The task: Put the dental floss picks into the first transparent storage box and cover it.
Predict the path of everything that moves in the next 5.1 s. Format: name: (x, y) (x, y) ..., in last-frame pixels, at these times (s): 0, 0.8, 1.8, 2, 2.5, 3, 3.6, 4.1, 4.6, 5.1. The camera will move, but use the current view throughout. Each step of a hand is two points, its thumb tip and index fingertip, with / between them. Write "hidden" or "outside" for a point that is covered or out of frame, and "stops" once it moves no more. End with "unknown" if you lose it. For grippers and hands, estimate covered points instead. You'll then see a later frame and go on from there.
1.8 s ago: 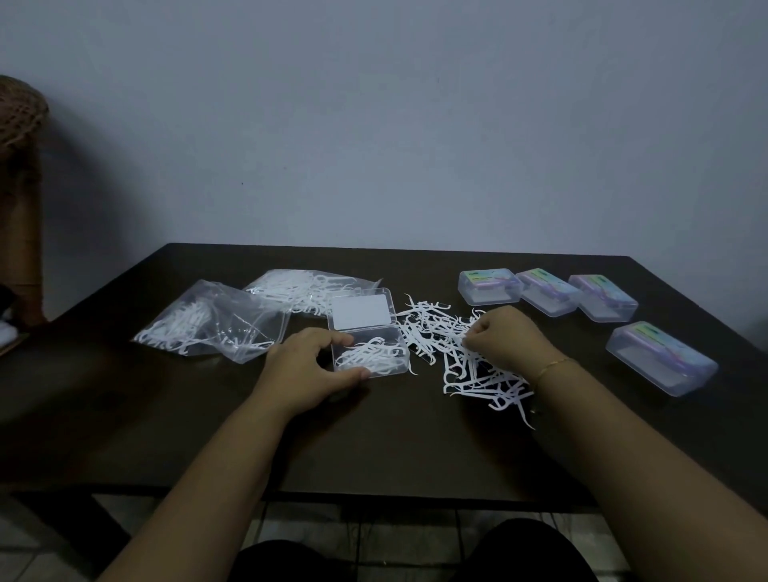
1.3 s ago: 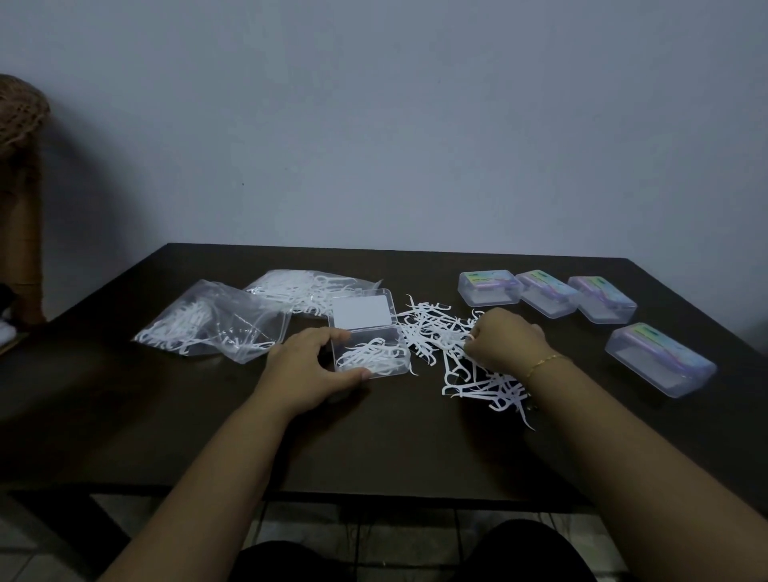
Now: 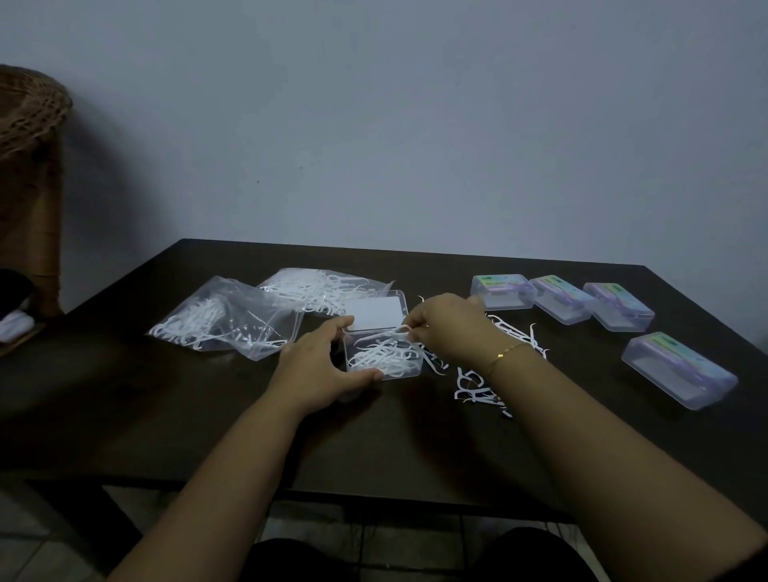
white floss pick: (386, 332) (402, 345) (394, 344) (395, 342) (390, 347) hidden hidden hidden hidden hidden
small bunch of white floss picks: hidden hidden hidden hidden hidden (441, 346) (440, 287) (402, 301) (396, 341) (393, 347)
left hand: (381, 371)/(350, 312) (381, 371)/(350, 313) (385, 372)/(363, 330) (386, 372)/(368, 333) (385, 368)/(376, 346) (380, 365)/(375, 335) (382, 368)/(357, 317) (382, 369)/(355, 319) (383, 369)/(361, 321) (383, 368)/(380, 340)
right hand: (405, 325)/(397, 323) (424, 339)/(418, 343) (400, 335)/(399, 326) (412, 329)/(411, 328) (396, 335)/(397, 335) (439, 341)/(449, 345) (453, 298)/(449, 311) (410, 314)/(404, 306) (415, 327)/(403, 321) (414, 338)/(433, 366)

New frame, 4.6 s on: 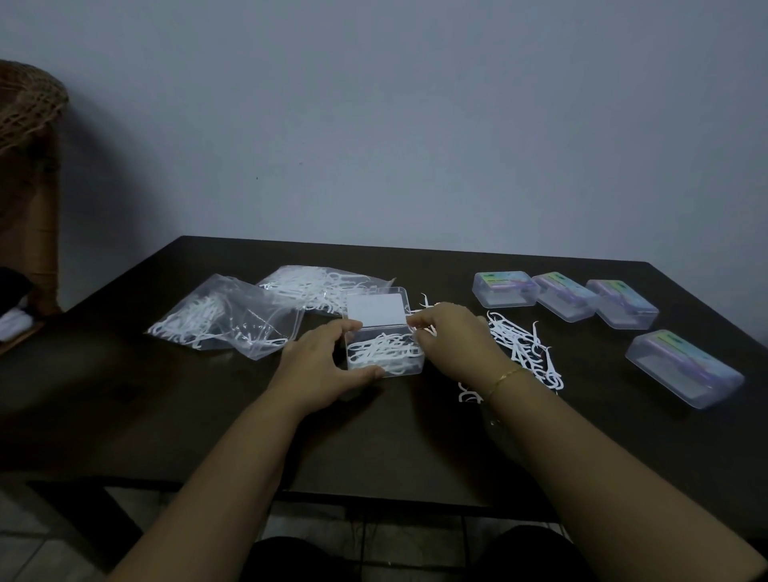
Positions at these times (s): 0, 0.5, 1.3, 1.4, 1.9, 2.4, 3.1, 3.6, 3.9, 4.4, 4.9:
white floss pick: hidden hidden hidden hidden (487, 370) (492, 339) (417, 317) (394, 343) hidden hidden hidden
white floss pick: hidden hidden hidden hidden hidden hidden hidden hidden (460, 349) (472, 329) (438, 315)
left hand: (383, 368)/(361, 320) (383, 367)/(380, 338) (388, 368)/(373, 325) (386, 367)/(370, 324) (384, 366)/(364, 313) (383, 365)/(356, 304) (385, 367)/(352, 305) (383, 367)/(363, 308) stops
right hand: (416, 325)/(404, 319) (415, 336)/(434, 365) (455, 337)/(455, 334) (472, 361)/(471, 349) (485, 367)/(489, 373) (494, 339)/(496, 354) (429, 312)/(422, 322) (425, 322)/(418, 317) (453, 349)/(470, 346) (468, 330)/(471, 345) (442, 316)/(446, 326)

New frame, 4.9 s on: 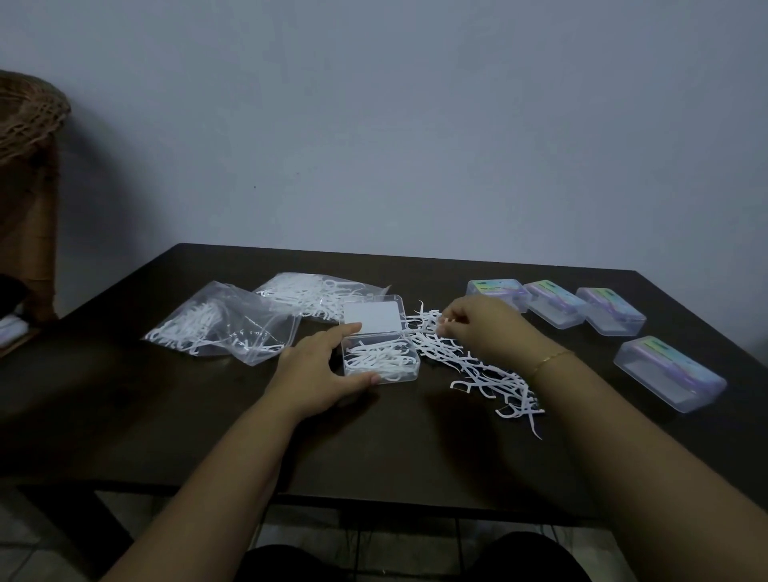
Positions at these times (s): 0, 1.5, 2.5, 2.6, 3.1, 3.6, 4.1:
white floss pick: hidden (472, 386) (467, 353) (459, 345) (374, 334) hidden hidden
left hand: (378, 372)/(359, 318) (379, 375)/(361, 355) (379, 371)/(361, 316) stops
right hand: (436, 322)/(439, 332) (474, 392)/(483, 369) (477, 358)/(469, 348) (470, 354)/(463, 345) (386, 329)/(377, 311) (429, 362)/(466, 361) (456, 354)/(464, 359)

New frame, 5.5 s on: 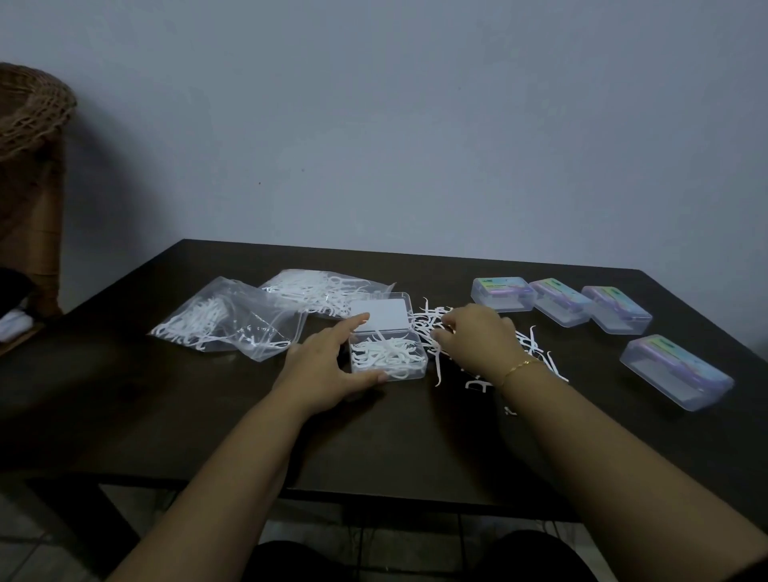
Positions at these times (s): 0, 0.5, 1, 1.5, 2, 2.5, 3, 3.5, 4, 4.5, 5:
small bunch of white floss picks: hidden (448, 343) (443, 310) (399, 309) (388, 344) (386, 350) hidden hidden hidden hidden hidden
left hand: (387, 368)/(363, 304) (387, 370)/(358, 300) (381, 365)/(347, 298) (388, 375)/(382, 332) (390, 371)/(376, 313) (387, 368)/(376, 318) (449, 380)/(433, 386) (469, 365)/(456, 366) (496, 378)/(463, 357) (466, 375)/(461, 378) (472, 378)/(462, 374)
right hand: (432, 324)/(444, 323) (454, 334)/(462, 353) (462, 313)/(458, 321) (417, 315)/(419, 329) (404, 333)/(398, 333) (439, 324)/(432, 333) (528, 382)/(534, 355) (530, 384)/(522, 372) (511, 378)/(507, 355) (529, 374)/(534, 356) (521, 375)/(521, 368)

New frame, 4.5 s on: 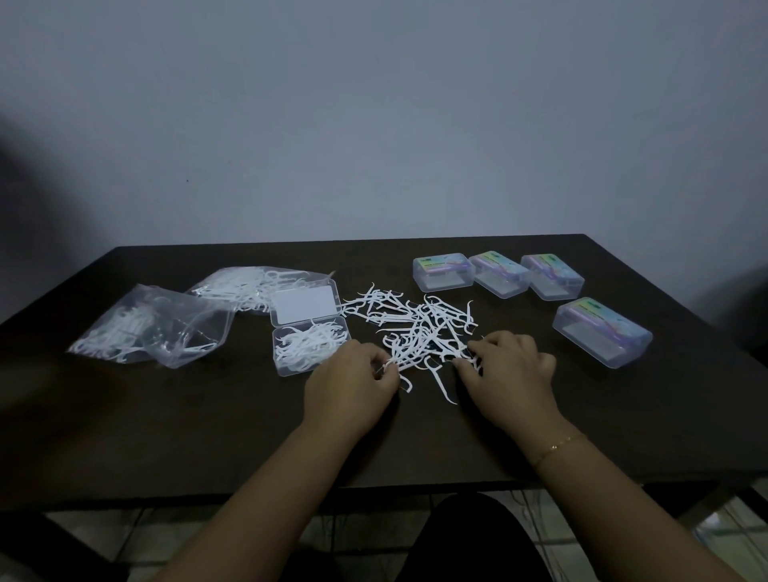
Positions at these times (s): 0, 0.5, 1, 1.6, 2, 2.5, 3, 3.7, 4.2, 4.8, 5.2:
white floss pick: (397, 376) (388, 369) (393, 368) (379, 327) (336, 314) (308, 328) hidden hidden hidden hidden hidden
white floss pick: hidden hidden (447, 355) (453, 326) (423, 309) (320, 305) hidden hidden hidden hidden hidden
left hand: (394, 357)/(392, 360) (399, 360)/(394, 356) (398, 367)/(391, 371) (377, 316)/(374, 312) (330, 304)/(324, 301) (302, 331)/(297, 303) (286, 330)/(276, 313) (265, 331)/(271, 325) (309, 351)/(276, 342) (301, 350)/(289, 319) (302, 351)/(266, 298)
right hand: (458, 349)/(466, 331) (450, 351)/(453, 344) (442, 353)/(448, 338) (459, 317)/(460, 331) (435, 299)/(431, 311) (336, 292)/(331, 295) (355, 343)/(371, 313) (331, 301)/(325, 300) (348, 313)/(354, 299) (350, 324)/(339, 321) (341, 319)/(334, 312)

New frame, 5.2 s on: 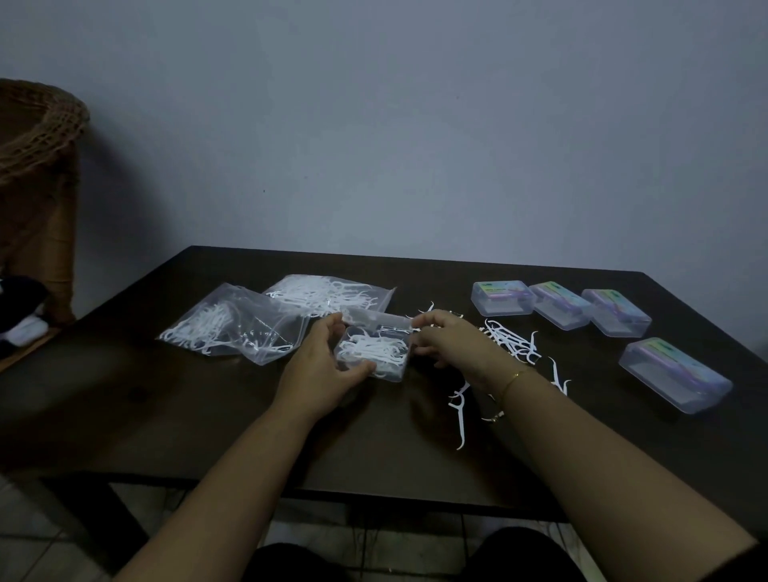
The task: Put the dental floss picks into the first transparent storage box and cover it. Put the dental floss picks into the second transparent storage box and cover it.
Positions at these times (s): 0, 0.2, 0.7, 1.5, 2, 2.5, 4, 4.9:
transparent storage box with label: (374, 347) (367, 347) (365, 347) (394, 322) (444, 277) (433, 278) stops
transparent storage box with label: (502, 298) (502, 298) (502, 298) (502, 298) (502, 298) (494, 297) (382, 356) (374, 344)
left hand: (374, 362)/(341, 308) (372, 363)/(331, 304) (360, 360)/(355, 338) (382, 327)/(375, 313) (415, 308)/(409, 279) (414, 301)/(418, 287) (383, 366)/(337, 302) (371, 370)/(335, 315)
right hand: (414, 336)/(405, 328) (388, 330)/(396, 333) (380, 351)/(376, 338) (405, 331)/(408, 310) (457, 272)/(460, 265) (470, 278)/(472, 267) (378, 367)/(367, 335) (381, 318)/(380, 327)

